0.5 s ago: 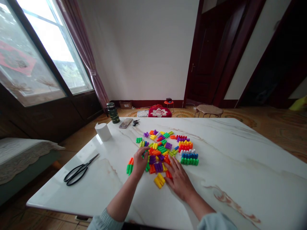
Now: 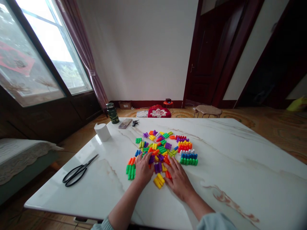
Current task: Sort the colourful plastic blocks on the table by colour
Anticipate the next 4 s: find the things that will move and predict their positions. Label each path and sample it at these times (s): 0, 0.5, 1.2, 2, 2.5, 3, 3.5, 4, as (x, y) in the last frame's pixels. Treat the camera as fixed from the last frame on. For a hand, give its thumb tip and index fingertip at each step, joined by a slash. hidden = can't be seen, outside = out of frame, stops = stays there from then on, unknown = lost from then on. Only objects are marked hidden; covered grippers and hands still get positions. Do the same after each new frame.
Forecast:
pile of mixed colourful blocks: (156, 151) (155, 152) (153, 150) (162, 149) (161, 150) (151, 151) (157, 152) (156, 151)
left hand: (153, 164)/(152, 154) (154, 161)/(153, 156) (157, 164)/(158, 156) (173, 140)/(174, 131) (168, 137)/(172, 137) (158, 138)/(161, 135) (156, 139)/(160, 133) (160, 138)/(164, 135)

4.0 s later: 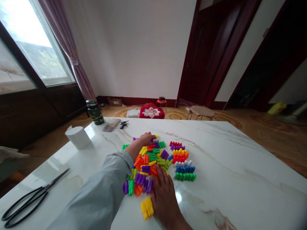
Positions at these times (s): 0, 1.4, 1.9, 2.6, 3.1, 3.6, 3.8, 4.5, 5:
white block: hidden (165, 139) (161, 152) (151, 183) (152, 184) (197, 165) (197, 155) (189, 160) (189, 163)
left hand: (151, 144)/(156, 140) (161, 147)/(161, 146) (166, 141)/(166, 139) (147, 183)/(151, 180) (149, 185)/(153, 178) (150, 182)/(154, 182) stops
right hand: (154, 190)/(149, 177) (153, 191)/(150, 175) (154, 192)/(150, 176) (153, 189)/(152, 178) (161, 188)/(155, 180) (198, 166)/(197, 161) (197, 155)/(197, 153) (191, 161)/(187, 157) (196, 159)/(193, 157)

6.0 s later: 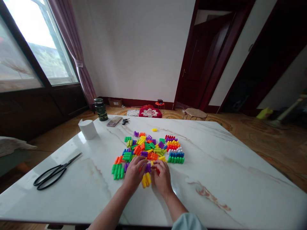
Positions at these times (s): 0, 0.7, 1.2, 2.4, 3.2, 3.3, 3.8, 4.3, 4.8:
large yellow block: (146, 180) (143, 173) (142, 173) (141, 167) (138, 171) (138, 172) (136, 175) stops
left hand: (146, 164)/(149, 163) (146, 174)/(149, 164) (146, 172)/(147, 166) (145, 171)/(151, 167) (143, 171)/(148, 169) (145, 173)/(149, 165) (150, 167)/(147, 150) (149, 179)/(151, 168) (149, 173)/(153, 167)

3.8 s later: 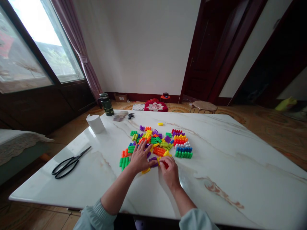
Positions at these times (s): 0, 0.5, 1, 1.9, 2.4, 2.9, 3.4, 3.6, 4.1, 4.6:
lime green three-peg block: hidden hidden hidden hidden hidden (159, 157) (165, 156) (179, 156) (181, 159) (181, 159)
orange-red block: (166, 165) (165, 165) (163, 165) (166, 164) (166, 163) (159, 182) stops
left hand: (156, 161)/(153, 145) (156, 173)/(158, 163) (156, 167)/(160, 162) (150, 146)/(153, 144) (150, 147)/(152, 142) (155, 163)/(159, 157) (154, 164)/(154, 158) stops
right hand: (162, 161)/(159, 163) (163, 161)/(159, 162) (162, 161)/(159, 162) (162, 161)/(159, 163) (162, 161)/(159, 163) (161, 160)/(160, 156) (169, 158)/(168, 155) (181, 158)/(182, 157) (186, 158)/(185, 156) (174, 151)/(170, 149)

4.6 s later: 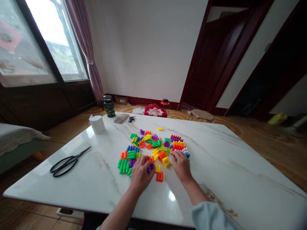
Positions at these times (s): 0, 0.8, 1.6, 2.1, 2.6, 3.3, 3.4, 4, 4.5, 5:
lime green two-peg block: hidden (161, 150) (160, 148) (152, 159) (156, 161) (187, 166) (186, 166) (184, 166) hidden hidden
left hand: (152, 167)/(154, 165) (150, 166)/(152, 161) (151, 167)/(152, 160) (150, 163)/(152, 157) (151, 164)/(153, 160) stops
right hand: (173, 156)/(169, 154) (164, 152)/(161, 148) (160, 145)/(159, 145) (155, 157)/(154, 157) (158, 161)/(156, 159) (190, 167)/(188, 163) (189, 167)/(188, 163) (187, 166)/(186, 163) (179, 160)/(174, 158) (159, 148)/(158, 145)

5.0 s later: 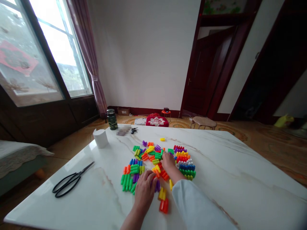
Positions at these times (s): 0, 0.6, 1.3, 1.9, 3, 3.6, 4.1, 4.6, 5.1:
small lime green block: hidden (175, 155) (196, 178) stops
pile of mixed colourful blocks: (148, 161) (148, 161) (148, 161) (148, 161) (153, 162) (154, 162) (154, 164) (154, 164) (156, 166)
left hand: (156, 178)/(158, 176) (156, 178)/(158, 178) (156, 179)/(158, 178) (154, 177)/(157, 176) (154, 163)/(155, 158) (161, 152)/(157, 146) (161, 157)/(164, 152) (145, 153)/(143, 146) (158, 150)/(157, 147)
right hand: (163, 160)/(162, 157) (178, 158)/(178, 157) (199, 177)/(195, 175) (160, 206)/(160, 182) (159, 182)/(161, 170) stops

